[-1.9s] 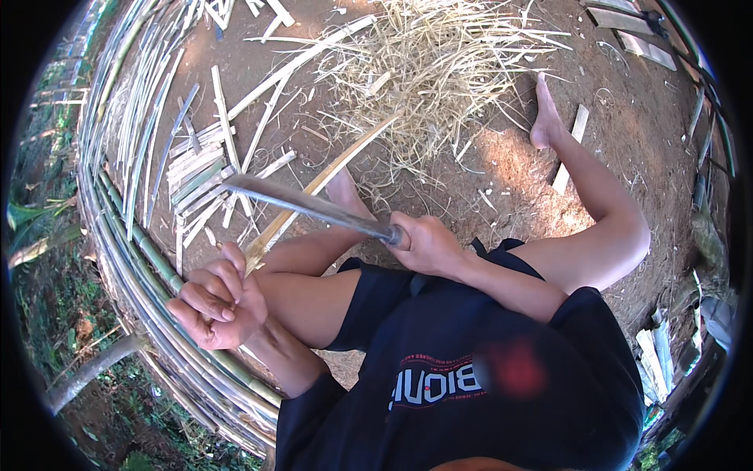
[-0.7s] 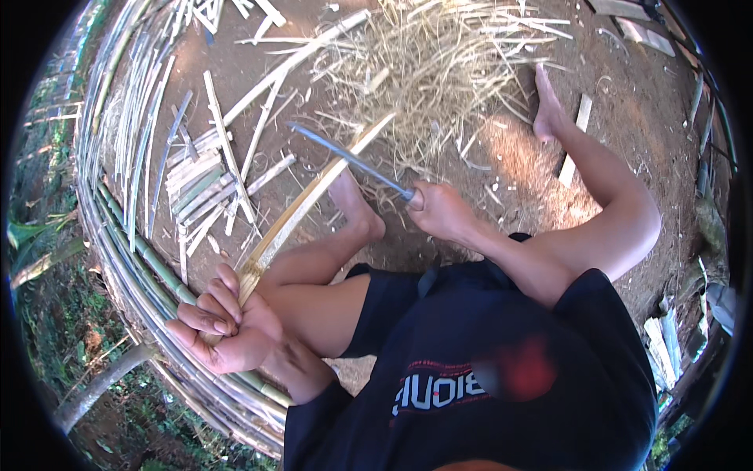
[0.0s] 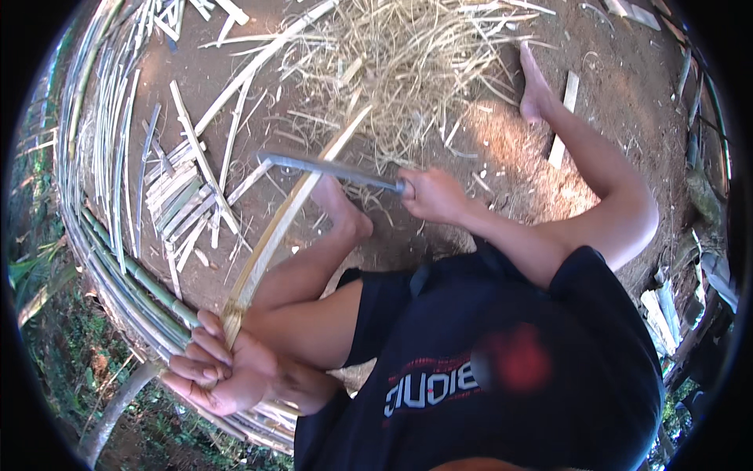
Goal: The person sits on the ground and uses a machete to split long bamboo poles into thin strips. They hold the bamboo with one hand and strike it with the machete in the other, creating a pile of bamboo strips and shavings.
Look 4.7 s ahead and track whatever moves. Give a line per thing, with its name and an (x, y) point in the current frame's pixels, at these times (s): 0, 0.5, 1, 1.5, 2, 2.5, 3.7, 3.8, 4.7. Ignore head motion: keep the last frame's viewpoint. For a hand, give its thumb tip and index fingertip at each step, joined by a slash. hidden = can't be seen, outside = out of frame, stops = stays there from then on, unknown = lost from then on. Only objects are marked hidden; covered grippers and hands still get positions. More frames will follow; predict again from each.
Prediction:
machete with red-tipped handle: (353, 175) (397, 129) (333, 198) (374, 153) (408, 127) (347, 182) (351, 175) (334, 198) (337, 180)
long flat bamboo strip: (286, 214) (283, 207) (270, 212) (282, 204) (248, 208) (257, 191) (221, 224) (223, 228) (248, 203)
left hand: (164, 376)/(208, 383) (157, 369)/(199, 379) (153, 361)/(177, 353) (152, 358)/(177, 352) (134, 303)/(127, 278) (131, 280)/(130, 268) (135, 294)/(135, 268) (143, 294)/(133, 275) (148, 306)/(143, 298)
right hand: (408, 191)/(406, 184) (428, 152)/(430, 152) (388, 215)/(387, 210) (413, 179)/(414, 180) (409, 157)/(418, 159) (383, 207)/(383, 197) (392, 217)/(397, 208) (386, 238)/(392, 222) (384, 204)/(387, 201)

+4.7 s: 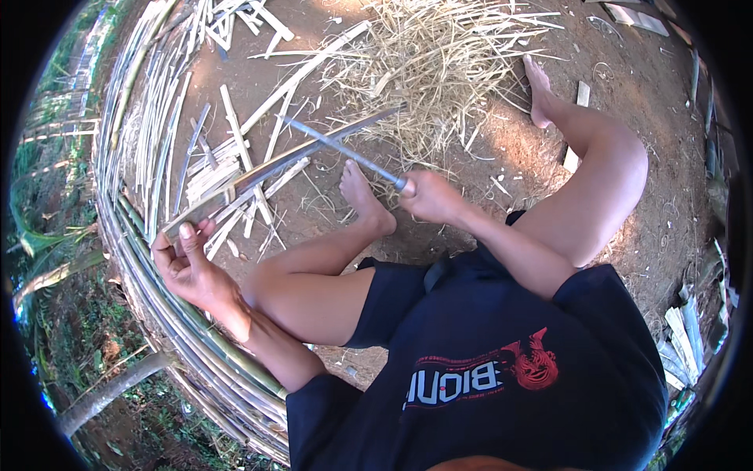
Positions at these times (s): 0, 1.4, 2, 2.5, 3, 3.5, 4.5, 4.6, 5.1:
machete with red-tipped handle: (362, 161) (442, 125) (442, 125) (442, 125) (440, 124) (398, 139) (391, 142) (373, 149) (384, 151)
long flat bamboo strip: (286, 159) (262, 109) (379, 92) (338, 179) (292, 173) (266, 160) (271, 169) (270, 167) (278, 164)
left hand: (182, 224)/(178, 222) outside (354, 178)/(330, 145) (295, 258)/(295, 244) (210, 261)/(209, 251) (170, 207)/(178, 205) (170, 234)/(173, 223) (166, 233)/(168, 222) (165, 229)/(169, 226)
right hand: (405, 192)/(408, 192) (357, 190)/(348, 157) (377, 107)/(383, 117) (398, 126)/(397, 134) (456, 151)/(468, 135) (409, 178)/(410, 170) (420, 178)/(423, 180) (409, 183)/(411, 182) (411, 183)/(411, 178)

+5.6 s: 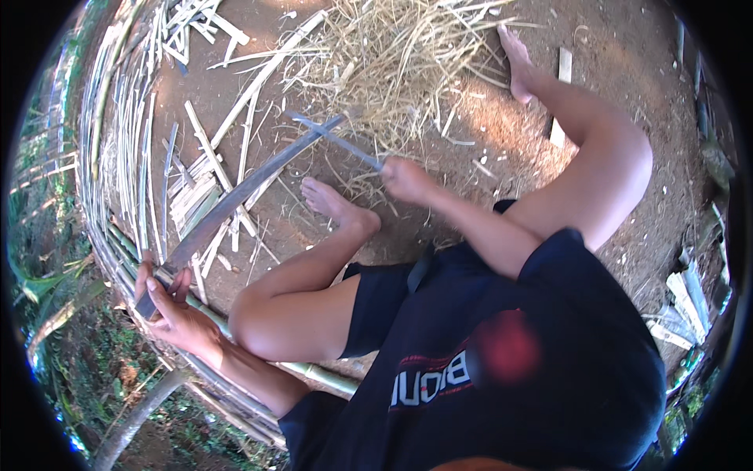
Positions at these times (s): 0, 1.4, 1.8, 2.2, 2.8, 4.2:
machete with red-tipped handle: (353, 150) (284, 182) (244, 304) (243, 315) (270, 314) (278, 321)
long flat bamboo strip: (241, 192) (212, 244) (243, 285) (259, 295) (284, 292) (308, 277)
left hand: (146, 281)/(143, 263) (154, 324)/(139, 294) (205, 354)/(195, 348) (229, 374)/(215, 361) (260, 389)/(236, 369) (287, 398)/(264, 382)
right hand: (392, 177)/(391, 175) (341, 233)/(358, 219) (334, 319)/(350, 294) (338, 328)/(338, 293) (363, 328)/(377, 296) (374, 350)/(384, 317)

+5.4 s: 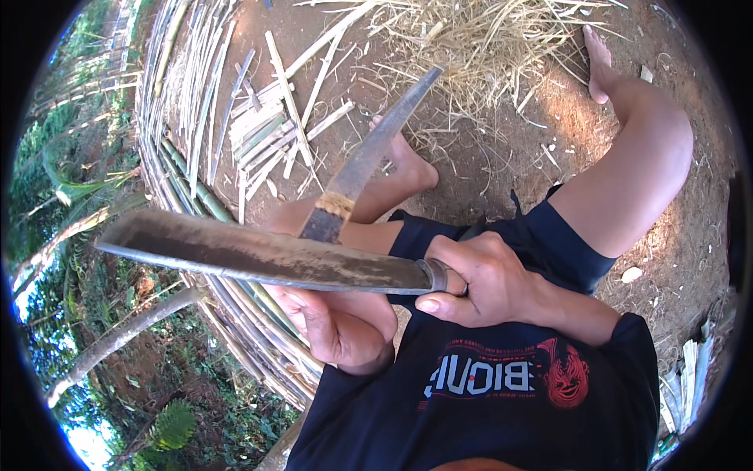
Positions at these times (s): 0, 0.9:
machete with red-tipped handle: (308, 261) (334, 238)
left hand: (287, 301)/(266, 251) (282, 302)/(264, 269)
right hand: (422, 288)/(441, 255) (428, 257)/(459, 237)

